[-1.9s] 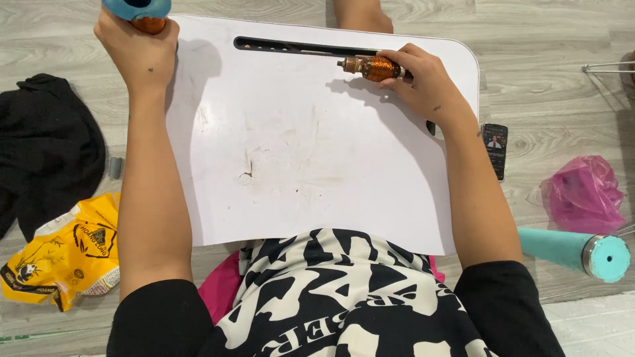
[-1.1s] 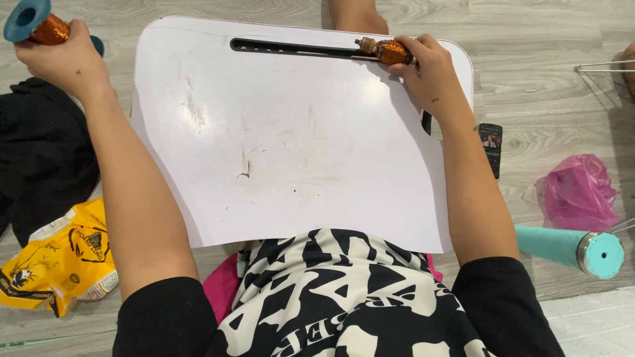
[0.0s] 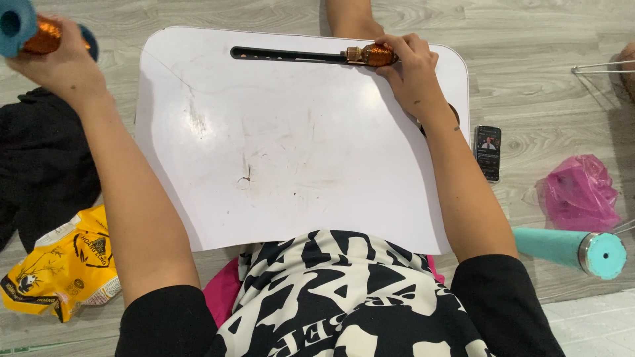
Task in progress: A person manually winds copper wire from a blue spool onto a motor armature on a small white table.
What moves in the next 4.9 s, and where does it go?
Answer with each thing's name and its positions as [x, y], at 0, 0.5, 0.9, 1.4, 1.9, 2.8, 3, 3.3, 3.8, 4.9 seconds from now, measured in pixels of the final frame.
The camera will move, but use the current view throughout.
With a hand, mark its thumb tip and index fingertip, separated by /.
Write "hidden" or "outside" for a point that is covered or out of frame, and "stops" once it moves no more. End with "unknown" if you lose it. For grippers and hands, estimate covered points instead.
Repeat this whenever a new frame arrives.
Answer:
blue spool of copper wire: [42, 35] [239, 53] [277, 74] [313, 140] [323, 143] [308, 155] [312, 157] [311, 122] [292, 103] [313, 119]
left hand: [57, 16]/[15, 21] [269, 66]/[254, 60] [297, 94]/[286, 77] [310, 167]/[321, 114] [327, 165]/[315, 119] [308, 171]/[304, 122] [313, 176]/[306, 128] [317, 138]/[299, 99] [294, 121]/[270, 67] [323, 137]/[305, 88]
right hand: [380, 70]/[376, 44] [358, 77]/[363, 51] [325, 108]/[316, 106] [338, 113]/[335, 112] [337, 112]/[332, 108] [330, 122]/[324, 118] [332, 106]/[330, 104] [322, 116]/[320, 115] [330, 124]/[324, 117] [327, 121]/[322, 117]

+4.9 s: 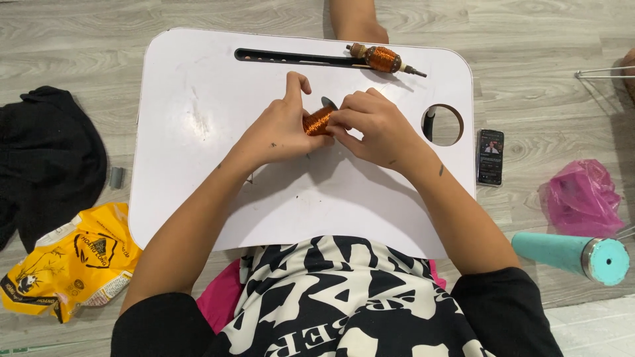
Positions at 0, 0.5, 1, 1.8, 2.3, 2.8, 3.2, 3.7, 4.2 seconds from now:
blue spool of copper wire: [317, 122] [304, 106] [307, 109] [279, 86] [246, 73] [157, 47] [57, 46] [60, 38] [230, 114]
left hand: [328, 140]/[310, 92] [314, 120]/[315, 60] [321, 119]/[322, 99] [302, 94]/[288, 80] [268, 83]/[261, 72] [181, 50]/[170, 41] [81, 34]/[57, 40] [92, 28]/[47, 21] [248, 149]/[243, 121]
right hand: [332, 125]/[327, 121] [343, 112]/[344, 112] [344, 104]/[340, 102] [389, 70]/[402, 47] [404, 73]/[393, 38] [400, 72]/[398, 54] [403, 71]/[400, 54] [407, 74]/[400, 46] [317, 140]/[309, 98]

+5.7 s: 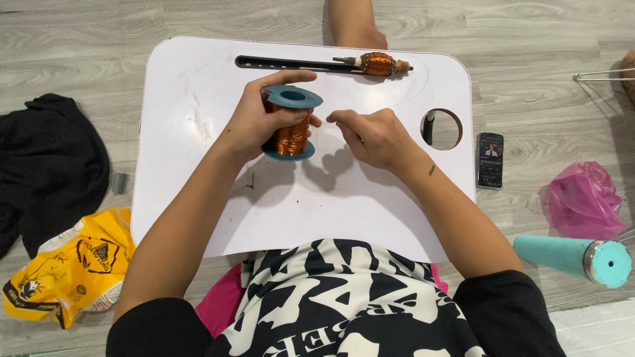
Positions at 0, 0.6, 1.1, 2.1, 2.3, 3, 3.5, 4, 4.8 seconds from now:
blue spool of copper wire: [291, 124] [312, 134] [308, 98] [333, 150] [325, 139] [296, 106] [313, 139] [307, 86] [299, 118]
left hand: [310, 117]/[317, 81] [303, 114]/[329, 96] [282, 77]/[312, 67] [320, 152]/[336, 124] [308, 140]/[318, 104] [288, 103]/[294, 74] [297, 136]/[319, 100] [302, 94]/[284, 54] [311, 141]/[321, 95]
right hand: [342, 115]/[330, 115] [351, 112]/[330, 112] [340, 115]/[340, 123] [348, 110]/[339, 114] [328, 129]/[322, 130] [326, 127]/[317, 125] [326, 123]/[313, 124] [312, 136]/[304, 129] [329, 111]/[320, 104]

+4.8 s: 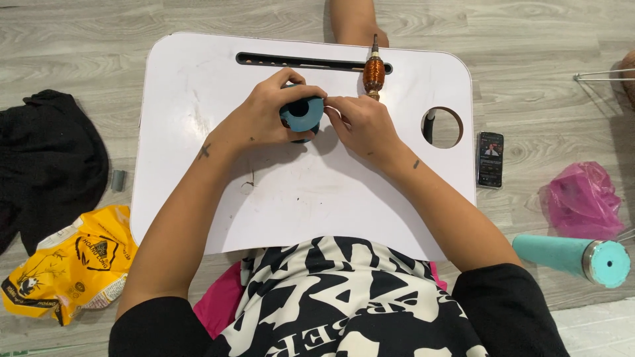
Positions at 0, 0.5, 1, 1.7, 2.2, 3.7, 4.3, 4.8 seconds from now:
blue spool of copper wire: [301, 114] [294, 103] [306, 110] [307, 105] [303, 105] [144, 45] [170, 58] [273, 110]
left hand: [312, 138]/[323, 91] [306, 127]/[296, 86] [302, 119]/[314, 99] [321, 118]/[315, 94] [318, 120]/[312, 96] [168, 41]/[151, 35] [203, 60]/[190, 45] [282, 136]/[273, 118]
right hand: [330, 108]/[322, 101] [328, 106]/[319, 99] [330, 105]/[324, 101] [330, 105]/[328, 100] [324, 112]/[322, 110] [394, 72]/[394, 67] [381, 77]/[377, 46] [319, 133]/[315, 103]

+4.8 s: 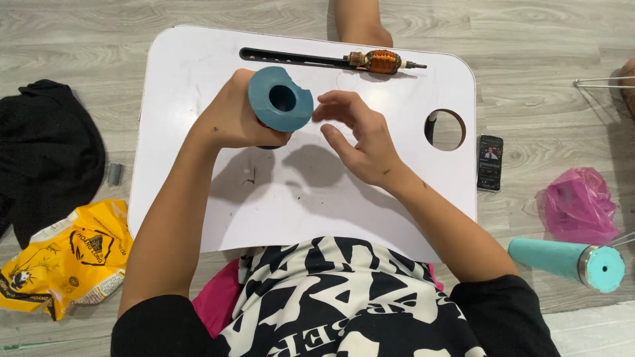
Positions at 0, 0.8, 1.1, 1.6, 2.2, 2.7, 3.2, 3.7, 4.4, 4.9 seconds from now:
blue spool of copper wire: [278, 107] [287, 131] [301, 164] [315, 143] [303, 109] [306, 129] [303, 114] [321, 131] [319, 88] [309, 83]
left hand: [286, 134]/[277, 115] [294, 156]/[301, 111] [296, 171]/[303, 128] [321, 154]/[307, 118] [297, 123]/[291, 77] [307, 143]/[333, 86] [307, 118]/[326, 84] [314, 144]/[336, 87] [296, 80]/[307, 85] [290, 75]/[295, 74]
right hand: [324, 132]/[321, 101] [324, 139]/[316, 138] [329, 133]/[322, 130] [333, 125]/[332, 124] [333, 130]/[334, 127] [337, 122]/[336, 117] [345, 106]/[347, 104] [351, 103]/[346, 102] [330, 127]/[319, 120] [324, 132]/[319, 131]

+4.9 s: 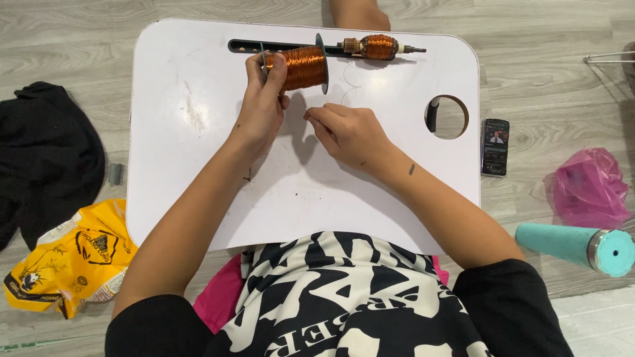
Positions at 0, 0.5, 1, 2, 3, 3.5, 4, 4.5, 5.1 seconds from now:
blue spool of copper wire: [297, 68] [306, 80] [322, 111] [303, 73] [313, 92] [319, 115] [292, 66] [300, 67] [314, 96]
left hand: [275, 60]/[283, 59] [293, 72]/[287, 65] [320, 97]/[317, 86] [290, 64]/[288, 61] [318, 88]/[304, 68] [320, 110]/[325, 90] [277, 59]/[283, 62] [296, 65]/[281, 47] [321, 95]/[308, 68]
right hand: [316, 120]/[310, 119] [323, 119]/[317, 117] [341, 97]/[334, 97] [314, 122]/[310, 118] [328, 104]/[325, 102] [347, 92]/[341, 92] [313, 116]/[303, 115] [312, 117]/[306, 115] [339, 93]/[330, 90]

